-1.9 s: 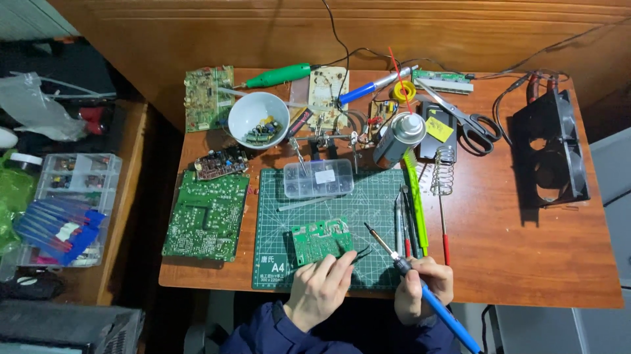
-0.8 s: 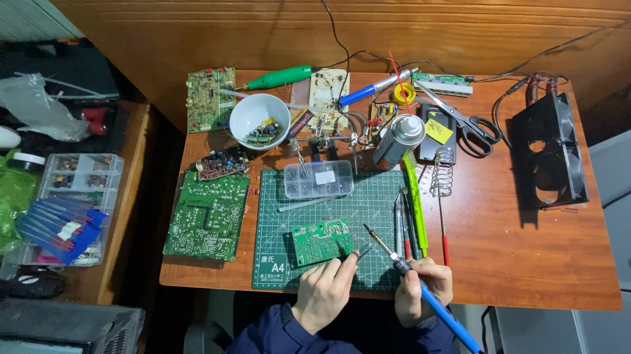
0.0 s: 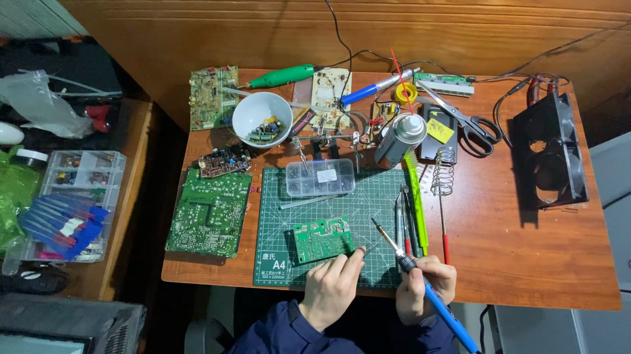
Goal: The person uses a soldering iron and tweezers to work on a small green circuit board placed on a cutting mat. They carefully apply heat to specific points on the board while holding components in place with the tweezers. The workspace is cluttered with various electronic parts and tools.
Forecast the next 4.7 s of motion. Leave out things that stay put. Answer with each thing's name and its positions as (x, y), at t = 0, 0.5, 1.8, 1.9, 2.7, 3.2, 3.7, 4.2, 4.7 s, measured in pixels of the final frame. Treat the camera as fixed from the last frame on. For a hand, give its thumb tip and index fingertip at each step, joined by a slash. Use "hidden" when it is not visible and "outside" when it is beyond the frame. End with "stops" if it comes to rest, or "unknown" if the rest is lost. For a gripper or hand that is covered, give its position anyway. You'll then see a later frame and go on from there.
blue-handled soldering iron: (424, 284) (425, 285) (401, 295) stops
black curved tweezers: (366, 247) (367, 246) (328, 254) (328, 254) (328, 252) (325, 260) stops
left hand: (362, 260)/(362, 249) (364, 258)/(364, 247) (323, 266)/(322, 253) (323, 266)/(322, 253) (324, 264)/(323, 252) (323, 269)/(320, 259) stops
right hand: (416, 270)/(421, 268) (416, 270)/(422, 267) (392, 279)/(396, 283) stops

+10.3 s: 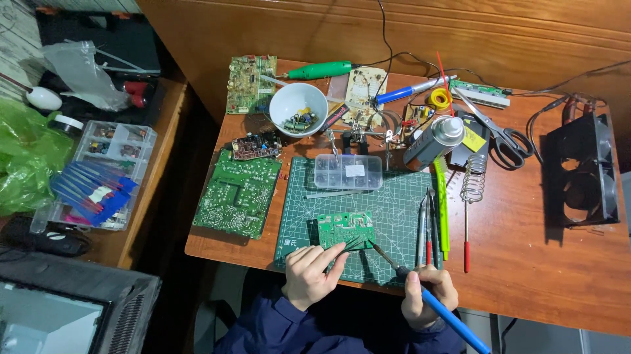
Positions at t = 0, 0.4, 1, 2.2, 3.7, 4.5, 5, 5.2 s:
black curved tweezers: (348, 245) (342, 241) (337, 241) (327, 201) (334, 203) stops
left hand: (346, 253)/(344, 244) (340, 247)/(339, 240) (335, 249)/(334, 240) (353, 246)/(338, 210) (352, 246)/(342, 211) stops

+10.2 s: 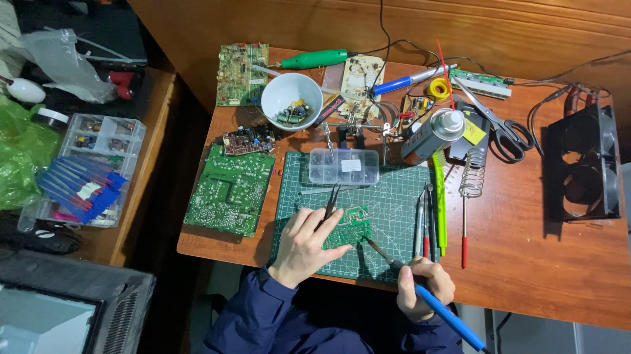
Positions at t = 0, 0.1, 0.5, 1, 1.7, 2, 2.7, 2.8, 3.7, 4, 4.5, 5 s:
blue-handled soldering iron: (421, 291) (421, 291) (421, 290) (421, 290) (421, 290) (420, 289) (419, 293) (420, 293) (422, 292) (429, 291) (439, 287) (439, 286)
black curved tweezers: (331, 204) (331, 203) (331, 204) (331, 204) (330, 204) (330, 203) (331, 204) (331, 204) (331, 202) (335, 204) (337, 220) (356, 218)
left hand: (348, 244)/(338, 212) (349, 245)/(339, 211) (349, 245)/(339, 213) (351, 245)/(337, 212) (350, 244)/(338, 213) (350, 244)/(337, 213) (350, 244)/(338, 212) (350, 244)/(337, 212) (349, 244)/(338, 211) (351, 248)/(341, 213) (346, 240)/(343, 232) (340, 231)/(348, 217)
right hand: (406, 266)/(409, 275) (406, 267)/(409, 276) (407, 267)/(410, 276) (408, 266)/(412, 276) (409, 266)/(412, 276) (405, 265)/(409, 274) (405, 267)/(407, 275) (405, 268)/(408, 276) (409, 267)/(412, 276) (425, 273)/(428, 279) (437, 275)/(443, 279) (438, 274)/(442, 276)

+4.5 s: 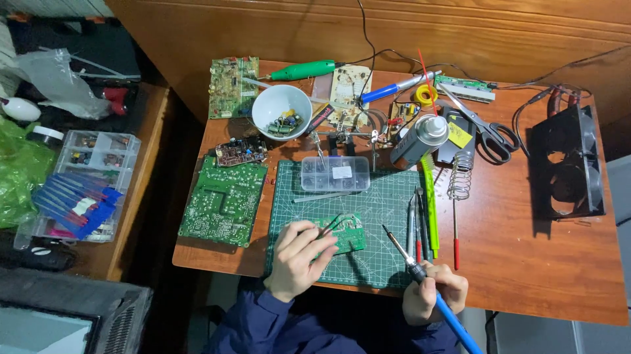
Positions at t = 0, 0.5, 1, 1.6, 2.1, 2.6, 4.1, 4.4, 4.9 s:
blue-handled soldering iron: (431, 289) (431, 289) (434, 287) (431, 287) (431, 287) (431, 287) (420, 298) stops
black curved tweezers: (328, 227) (347, 224) (370, 234) (373, 234) (375, 235) (373, 236) (344, 248) stops
left hand: (337, 246)/(334, 239) (331, 237)/(338, 224) (354, 238)/(364, 231) (356, 238)/(366, 235) (359, 238)/(368, 235) (358, 238)/(367, 237) (331, 256)/(336, 246) stops
right hand: (428, 277)/(434, 281) (429, 276)/(434, 278) (433, 278)/(437, 274) (430, 276)/(434, 273) (431, 277)/(435, 273) (429, 275)/(433, 274) (409, 275)/(412, 287) (405, 274)/(407, 283) (402, 271)/(405, 282)

